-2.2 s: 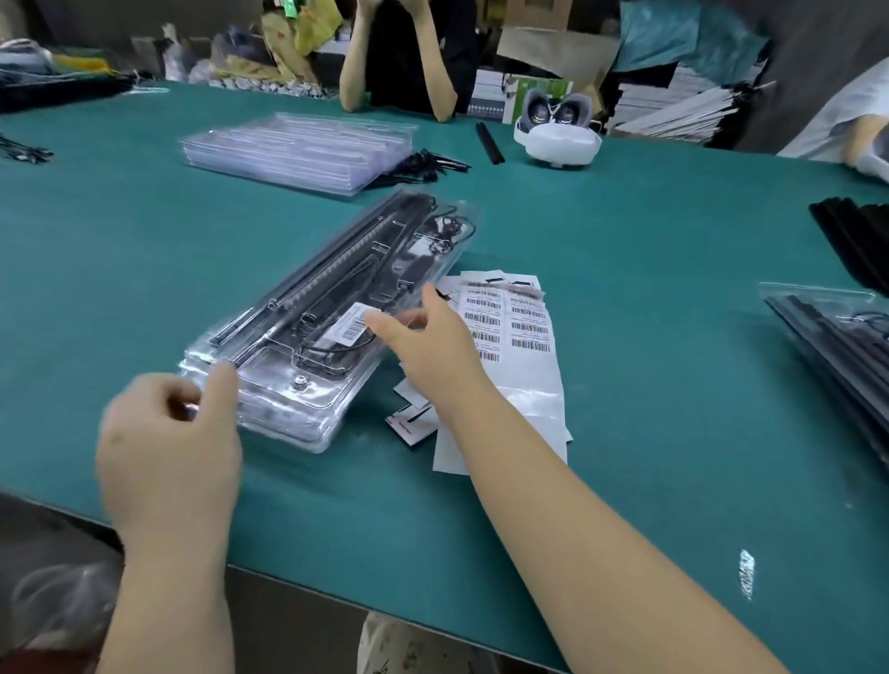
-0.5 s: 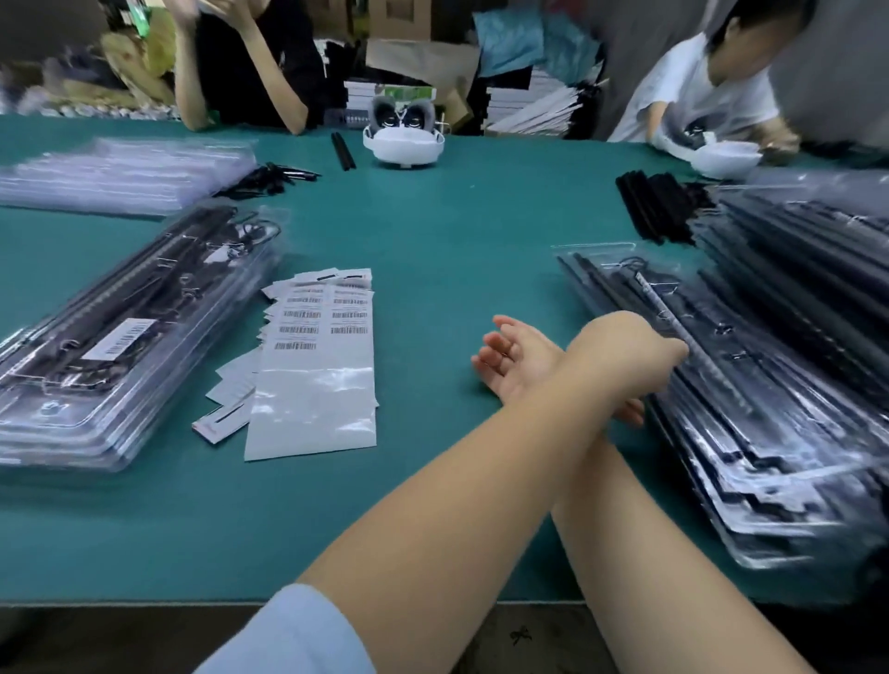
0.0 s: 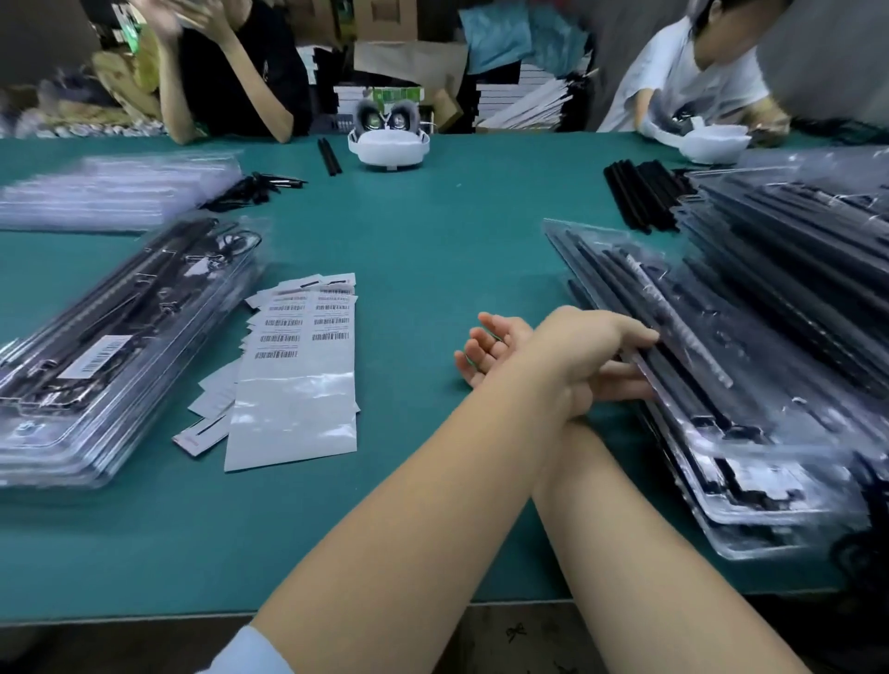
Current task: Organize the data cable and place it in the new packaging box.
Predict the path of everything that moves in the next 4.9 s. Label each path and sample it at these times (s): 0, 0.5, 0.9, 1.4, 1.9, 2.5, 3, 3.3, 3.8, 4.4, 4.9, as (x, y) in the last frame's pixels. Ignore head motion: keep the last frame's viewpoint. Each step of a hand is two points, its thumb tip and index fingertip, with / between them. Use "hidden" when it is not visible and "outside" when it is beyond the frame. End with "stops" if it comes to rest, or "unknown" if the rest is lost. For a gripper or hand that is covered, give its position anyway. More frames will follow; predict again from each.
clear blister package with black lamp rods: (688, 327) (490, 229) (389, 297) (379, 316) (379, 316) (379, 316) (379, 316) (379, 316) (379, 316) (399, 348) (407, 357)
bundled black data cable: hidden (522, 357) (450, 438) (438, 461) (382, 398) (397, 422) (455, 441) (455, 441) (541, 285) (511, 288) (460, 315)
left hand: (655, 345)/(650, 342) (438, 266)/(455, 265) (350, 314)/(356, 310) (502, 433)/(490, 408) (423, 322)/(441, 321) (450, 398)/(469, 375) (451, 431)/(443, 356) (453, 395)/(456, 354) (441, 429)/(447, 378) (488, 353)/(478, 353) (433, 295)/(445, 292)

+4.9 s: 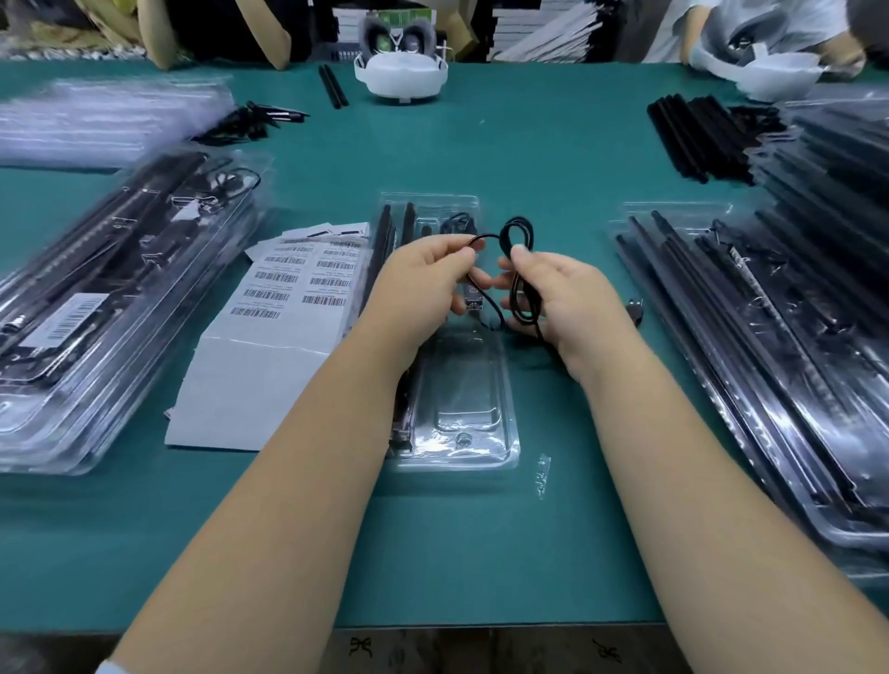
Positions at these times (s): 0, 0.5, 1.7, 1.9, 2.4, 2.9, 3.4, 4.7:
bundled black data cable: (521, 274) (511, 275) (487, 281) (467, 288) (465, 291) (495, 274) (474, 273) (490, 282)
left hand: (470, 247)/(487, 244) (475, 240)/(490, 232) (445, 225)/(478, 250) (445, 221)/(476, 252) (448, 221)/(460, 251) (522, 245)/(532, 255) (477, 237)/(495, 239) (503, 231)/(517, 253)
right hand: (508, 248)/(496, 272) (498, 251)/(491, 269) (484, 336)/(512, 323) (525, 336)/(537, 341) (487, 289)/(459, 238) (536, 253)/(518, 213) (517, 271)/(500, 260) (474, 295)/(459, 297)

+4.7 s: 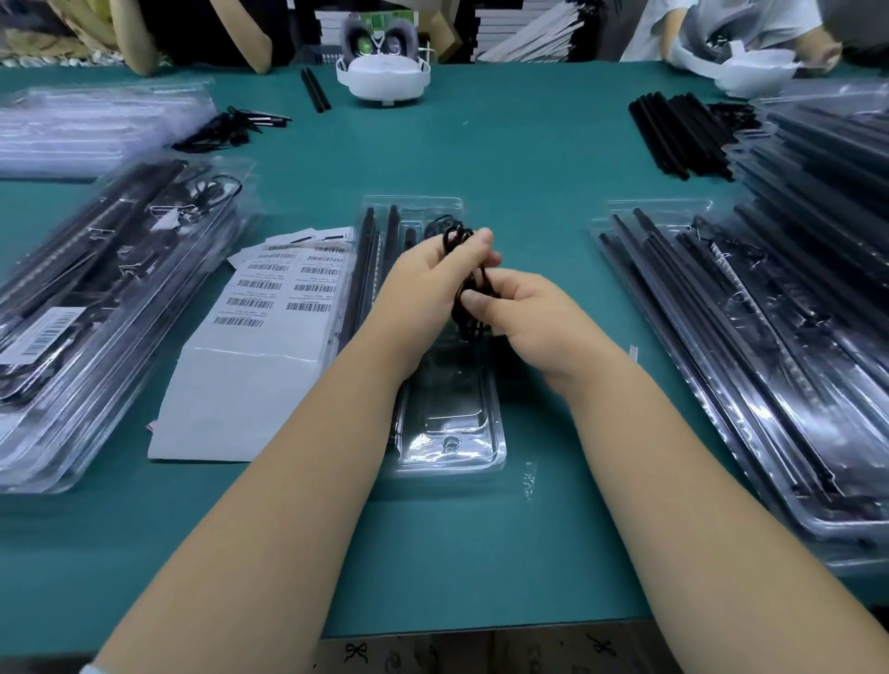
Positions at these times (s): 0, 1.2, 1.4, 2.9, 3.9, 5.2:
clear blister package with black lamp rods: (421, 325) (421, 325) (417, 300) (414, 297) (412, 297) (422, 303)
bundled black data cable: (468, 285) (542, 279) (533, 291) hidden (471, 330) (461, 344)
left hand: (483, 233)/(498, 255) (531, 420)/(484, 318) (505, 342)/(481, 301) (491, 338)/(481, 301) (490, 408)/(450, 298) (483, 408)/(473, 316)
right hand: (457, 298)/(442, 300) (524, 273)/(531, 287) (503, 275)/(516, 290) (455, 341)/(499, 267) (476, 310)/(486, 303) (491, 309)/(473, 330)

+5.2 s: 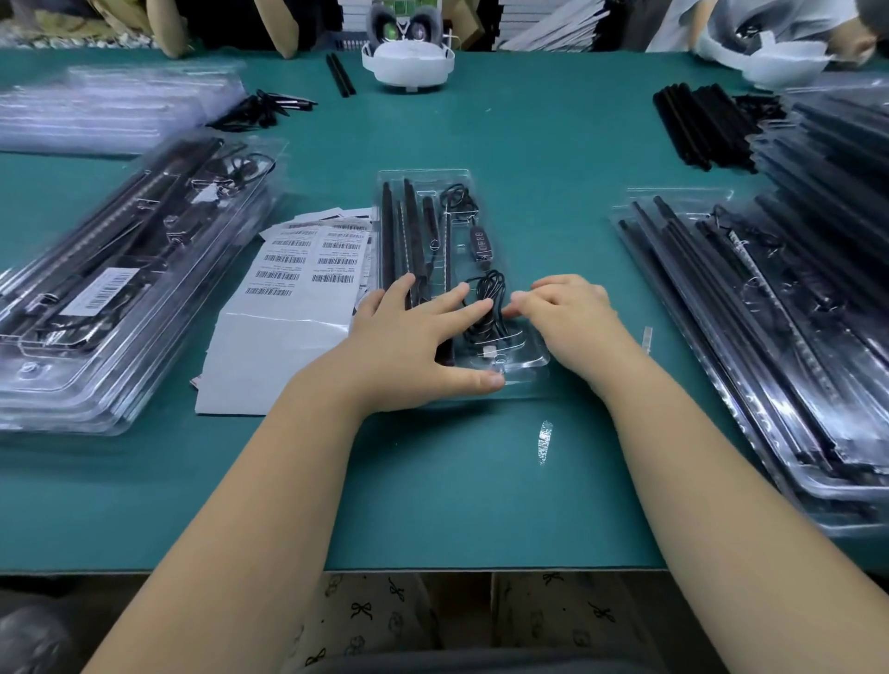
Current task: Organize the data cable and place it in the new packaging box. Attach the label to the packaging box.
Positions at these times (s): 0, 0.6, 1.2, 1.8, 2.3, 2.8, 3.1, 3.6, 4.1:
bundled black data cable: (489, 308) (490, 310) (528, 306) stops
small white product label card: hidden hidden hidden hidden (476, 282) (585, 266) (596, 297) (535, 317) (529, 333)
glossy sheet of barcode stickers: (289, 313) (289, 313) (293, 296) (294, 286) (279, 301) stops
left hand: (503, 376)/(494, 293) (506, 390)/(496, 300) (369, 314)/(364, 284) (375, 286)/(380, 297) (427, 243)/(440, 274) (557, 387)/(519, 329) (552, 341)/(511, 330) (529, 324)/(496, 332) (532, 323)/(494, 335)
right hand: (511, 288)/(492, 308) (516, 296)/(502, 268) (547, 295)/(515, 280) (565, 289)/(529, 278) (527, 256)/(495, 258) (584, 280)/(600, 244) (602, 293)/(578, 285) (537, 320)/(534, 296) (526, 321)/(521, 301)

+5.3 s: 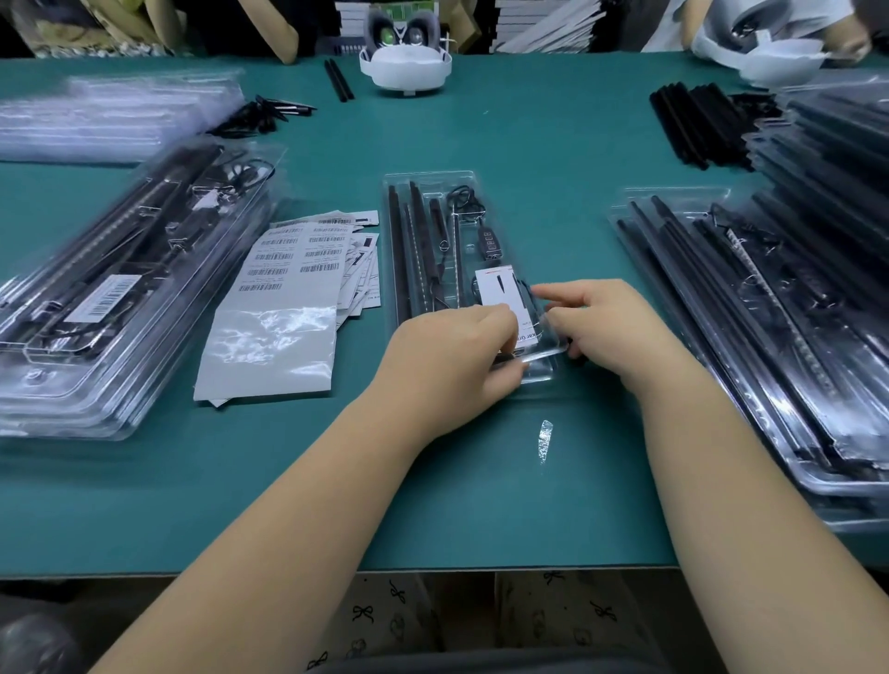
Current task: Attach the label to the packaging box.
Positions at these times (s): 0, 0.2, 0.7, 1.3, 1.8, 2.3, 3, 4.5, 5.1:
clear blister package with black lamp rods: (450, 272) (450, 272) (449, 272) (448, 274) (449, 273) (449, 273) (447, 271) (451, 250) (455, 246)
small white product label card: (506, 307) (506, 307) (506, 307) (506, 307) (503, 314) (507, 280) stops
left hand: (521, 356)/(500, 345) (534, 363)/(502, 346) (513, 371)/(488, 368) (508, 369)/(490, 368) (513, 341)/(504, 329) (521, 352)/(514, 303) (523, 358)/(513, 301) (530, 350)/(508, 289) (521, 342)/(512, 276)
right hand: (546, 313)/(519, 283) (537, 305)/(514, 291) (531, 298)/(512, 309) (537, 297)/(510, 289) (518, 299)/(505, 293) (537, 342)/(509, 310) (507, 344)/(531, 331) (508, 325)/(526, 336) (521, 319)/(529, 348)

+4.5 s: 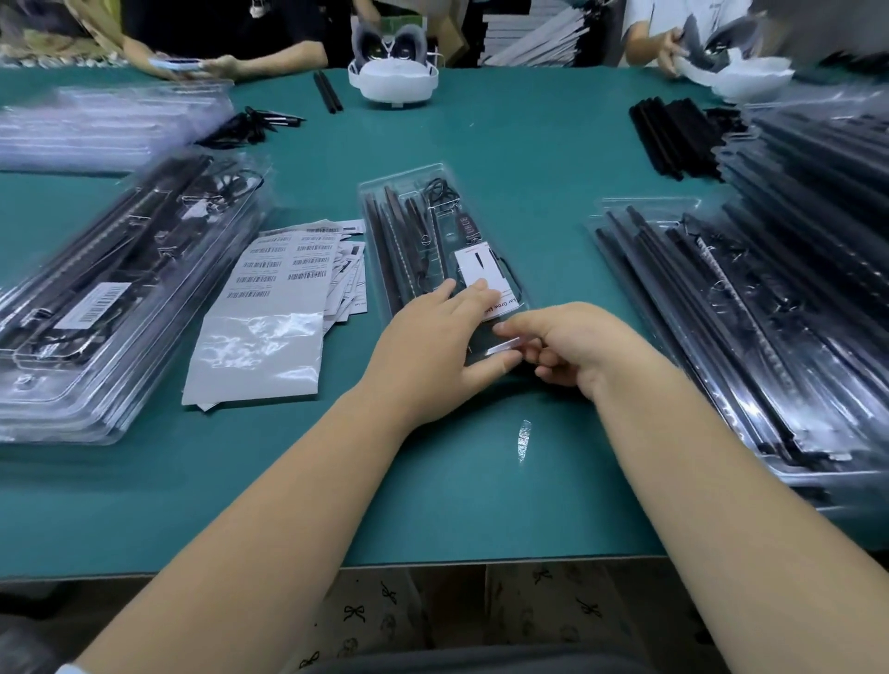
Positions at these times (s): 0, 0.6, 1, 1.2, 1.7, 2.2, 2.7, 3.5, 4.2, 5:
clear blister package with black lamp rods: (436, 257) (440, 254) (444, 249) (445, 253) (454, 249) (446, 270) (446, 271) (448, 272) (447, 273) (475, 278)
left hand: (512, 352)/(491, 294) (504, 345)/(495, 282) (515, 344)/(500, 282) (507, 344)/(499, 290) (492, 348)/(501, 288) (517, 363)/(503, 328) (525, 344)/(507, 340) (516, 337)/(502, 335) (517, 349)/(493, 344) (531, 393)/(514, 350)
right hand: (491, 329)/(508, 340) (504, 323)/(512, 351) (506, 317)/(519, 342) (503, 319)/(511, 352) (509, 318)/(527, 336) (554, 323)/(574, 354) (561, 281)/(527, 312) (546, 275)/(522, 320) (524, 275)/(525, 296) (548, 313)/(554, 338)

